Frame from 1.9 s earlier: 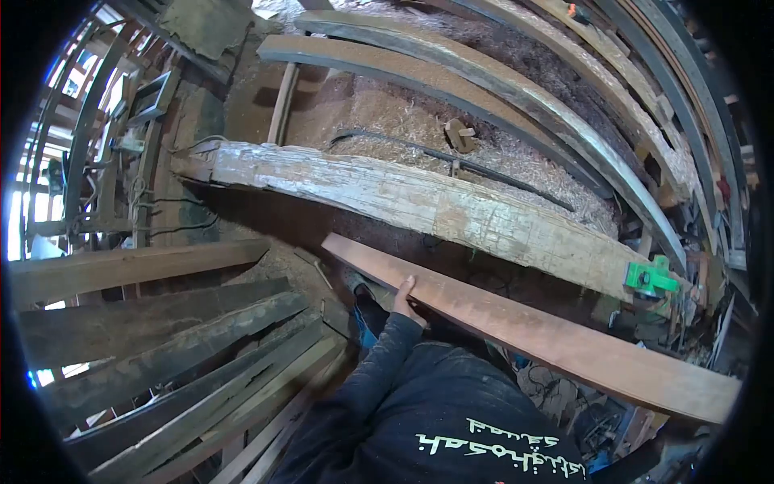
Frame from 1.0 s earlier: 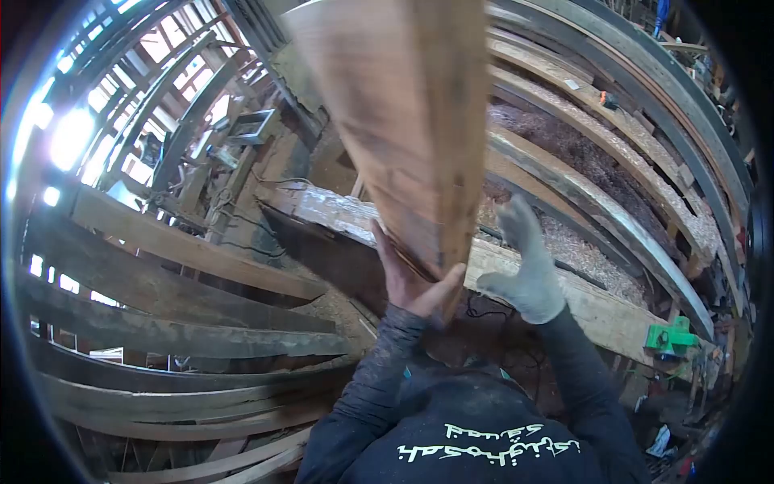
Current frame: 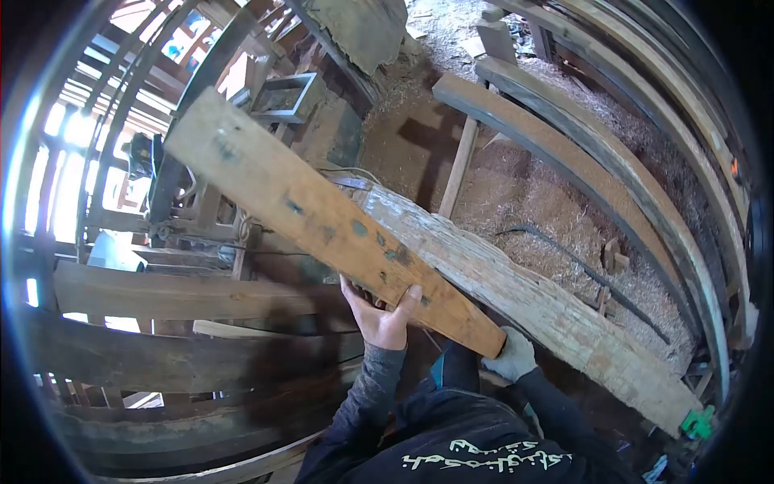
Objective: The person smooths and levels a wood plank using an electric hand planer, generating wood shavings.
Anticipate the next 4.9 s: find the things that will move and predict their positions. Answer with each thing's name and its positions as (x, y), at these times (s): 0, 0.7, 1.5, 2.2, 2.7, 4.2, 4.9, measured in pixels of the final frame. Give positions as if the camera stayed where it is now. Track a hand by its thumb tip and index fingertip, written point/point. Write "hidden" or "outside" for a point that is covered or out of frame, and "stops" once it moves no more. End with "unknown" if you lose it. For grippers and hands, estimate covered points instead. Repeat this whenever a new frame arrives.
thick reddish-brown wood plank: (351, 240) (442, 262) (500, 286) (594, 345) (610, 367) (604, 335) (604, 335)
green electric hand planer: (698, 423) (698, 423) (698, 423) (698, 423) (698, 423) (687, 430) (669, 409)
green power cord: hidden hidden hidden hidden hidden (677, 465) (677, 438)
left hand: (415, 289)/(350, 260) (432, 259)/(421, 262) (447, 241)/(418, 264) (607, 335)/(596, 302) (611, 329)/(602, 306) (628, 446)/(624, 439) (669, 444)/(675, 424)
right hand: (485, 359)/(497, 336) (541, 381)/(565, 358) (563, 346)/(575, 308) (618, 430)/(629, 424) (672, 421)/(686, 399) (690, 447)/(695, 437) (676, 427)/(682, 412)

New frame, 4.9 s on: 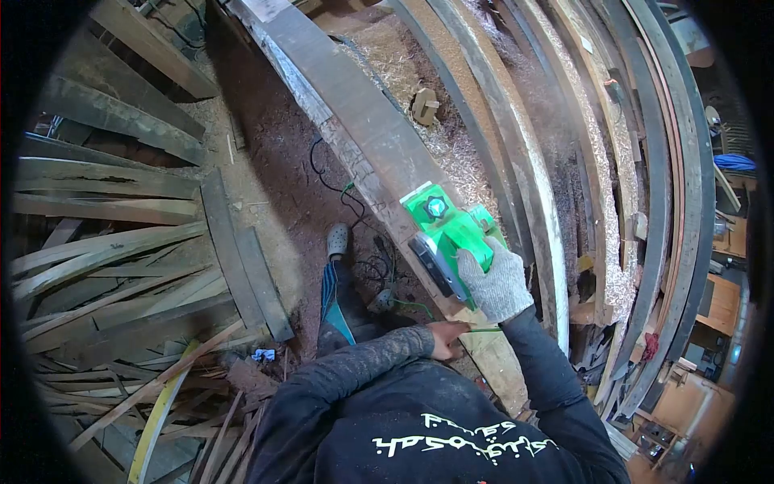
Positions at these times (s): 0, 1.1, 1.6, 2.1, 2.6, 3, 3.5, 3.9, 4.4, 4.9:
green electric hand planer: (451, 242) (512, 292) (501, 269) (431, 153) (499, 313) (490, 294) (451, 234) (422, 175) (487, 321) (435, 232)
green power cord: (474, 330) (411, 324) (414, 307) (351, 271) (409, 383) (409, 373) (341, 331) (332, 326) (393, 389) (337, 347)
left hand: (462, 353)/(474, 325) (357, 303)/(352, 299) (344, 273)/(341, 263) (287, 269)/(286, 261) (356, 339)/(352, 330) (347, 327)/(342, 317) (297, 305)/(292, 295) (284, 311)/(279, 300) (362, 339)/(358, 330) (302, 315)/(298, 305)
right hand: (459, 254)/(475, 247) (535, 311)/(535, 303) (516, 288)/(524, 278) (441, 132)/(444, 133) (519, 328)/(516, 322) (508, 312)/(511, 303) (468, 232)/(472, 227) (441, 156)/(444, 170) (506, 343)/(508, 336) (445, 235)/(456, 232)

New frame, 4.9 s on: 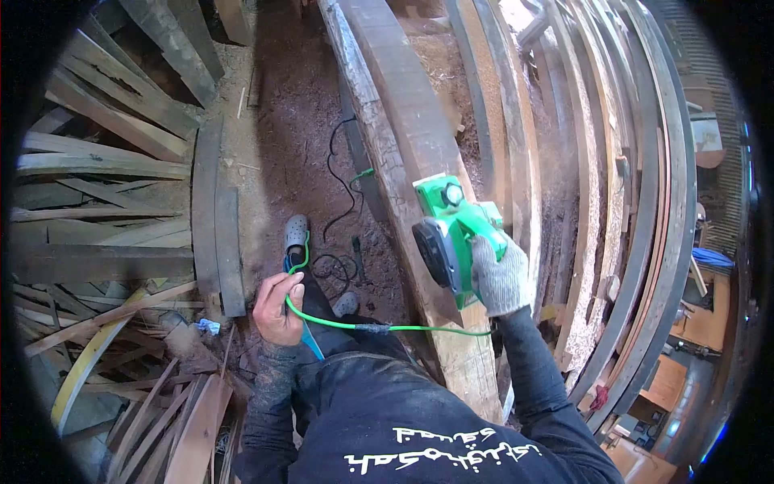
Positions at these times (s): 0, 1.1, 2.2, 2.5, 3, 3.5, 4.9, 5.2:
green electric hand planer: (457, 238) (474, 311) (450, 165) (488, 236) (504, 310) (489, 221) (506, 278) (493, 213)
green power cord: (360, 327) (376, 352) (350, 282) (373, 309) (420, 337) (392, 271) (428, 312) (402, 266)
left hand: (300, 286)/(298, 274) (323, 307)/(320, 293) (281, 251)/(280, 238) (304, 268)/(302, 252) (379, 285)/(379, 271) (335, 215)/(334, 198) (383, 265)/(383, 247) (343, 222)/(340, 204)
right hand: (475, 241)/(480, 243) (491, 330)/(494, 324) (462, 162)/(460, 154) (502, 240)/(501, 224) (511, 331)/(517, 330) (500, 234)/(506, 240) (516, 303)/(522, 302) (506, 224)/(511, 231)

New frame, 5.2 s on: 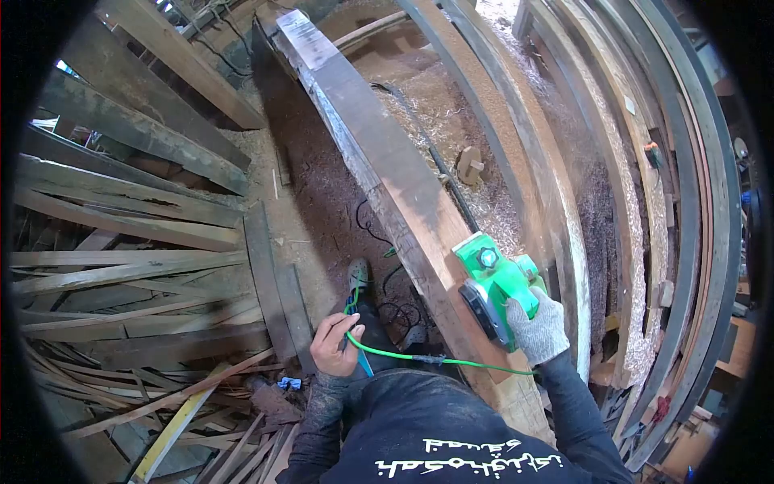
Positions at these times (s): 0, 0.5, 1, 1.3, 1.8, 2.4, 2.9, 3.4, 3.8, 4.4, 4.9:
green electric hand planer: (497, 290) (432, 182) (392, 155) (476, 309) (509, 382) (473, 316) (433, 248) (378, 196) (471, 362) (470, 351) (387, 223)
green power cord: (414, 357) (361, 293) (340, 288) (403, 388) (430, 429) (394, 394) (371, 362) (340, 337) (390, 417) (382, 415) (281, 320)
left hand: (360, 329)/(354, 316) (310, 279)/(304, 265) (280, 307)/(275, 298) (349, 373)/(341, 363) (386, 405)/(379, 397) (344, 380)/(335, 372) (322, 362)/(314, 353) (297, 372)/(291, 364) (342, 403)/(333, 395) (342, 397)/(332, 391) (258, 309)/(245, 299)
right hand: (509, 301)/(519, 303) (440, 177)/(455, 185) (394, 143)/(390, 132) (495, 312)/(491, 300) (525, 398)/(530, 392) (490, 318)/(498, 313) (446, 232)/(457, 246) (369, 157)/(385, 167) (490, 368)/(493, 368) (488, 359)/(491, 360) (399, 209)/(410, 223)

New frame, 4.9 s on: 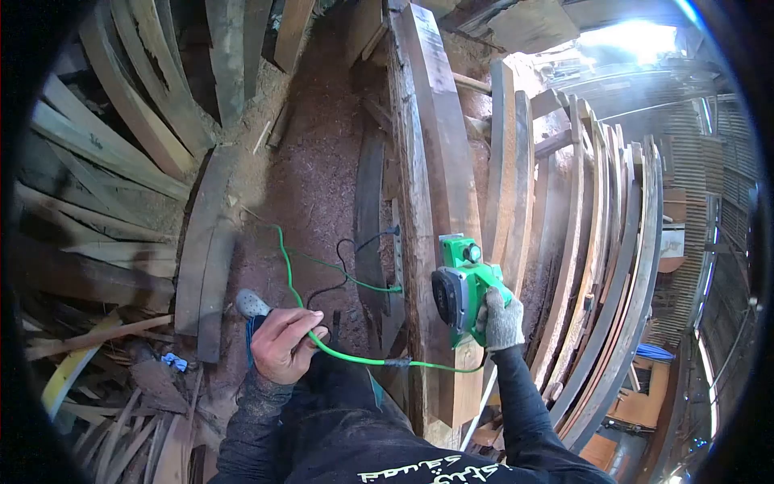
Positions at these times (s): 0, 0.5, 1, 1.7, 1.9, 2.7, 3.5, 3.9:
green electric hand planer: (466, 289) (453, 161) (427, 47) (418, 9) (425, 30) (419, 14) (444, 52) (428, 12)
green power cord: (385, 362) (374, 256) (368, 57) (374, 32) (360, 51) (373, 41) (375, 65) (387, 44)
left hand: (321, 332)/(316, 316) (289, 269)/(288, 250) (312, 83)/(310, 69) (343, 49)/(340, 39) (307, 62)/(307, 52) (338, 53)/(337, 44) (314, 62)/(316, 53) (348, 50)/(348, 41)
right hand: (492, 289)/(485, 299) (476, 139)/(473, 157) (440, 36)/(437, 37) outside (440, 18)/(437, 23) (432, 3)/(430, 2) (463, 48)/(455, 50) (442, 4)/(438, 2)

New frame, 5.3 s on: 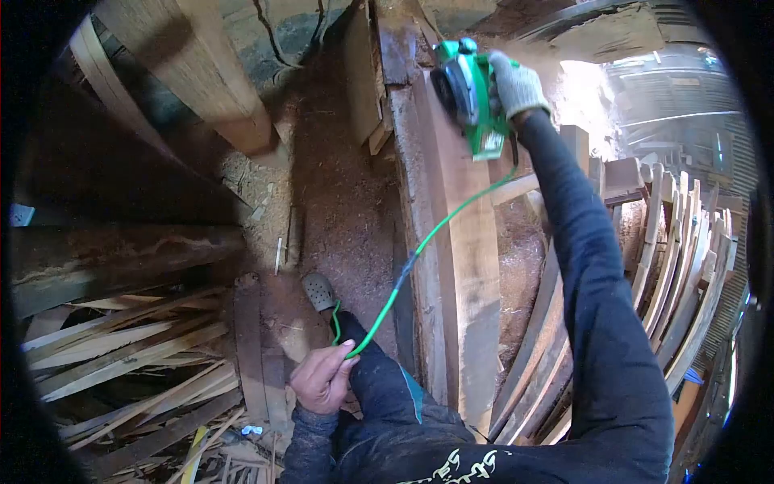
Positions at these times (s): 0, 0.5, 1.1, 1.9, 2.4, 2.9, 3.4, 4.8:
green electric hand planer: (469, 94) (499, 207) (496, 375) (480, 146) (463, 72) (476, 334) (476, 241) (457, 273)
green power cord: (403, 276) (385, 341) (396, 441) (399, 311) (407, 269) (359, 402) (362, 367) (339, 366)
left hand: (350, 358)/(347, 340) (316, 390)/(311, 377) (344, 445)/(345, 439) (342, 376)/(338, 362) (362, 360)/(359, 343) (304, 402)/(297, 391) (320, 399)/(311, 387) (294, 387)/(285, 375)
right hand: (491, 69)/(487, 63) (529, 188)/(516, 179) (522, 380)/(513, 379) (510, 128)/(503, 123) (482, 38)/(474, 38) (510, 337)/(504, 320) (516, 221)/(509, 236) (497, 268)/(488, 275)

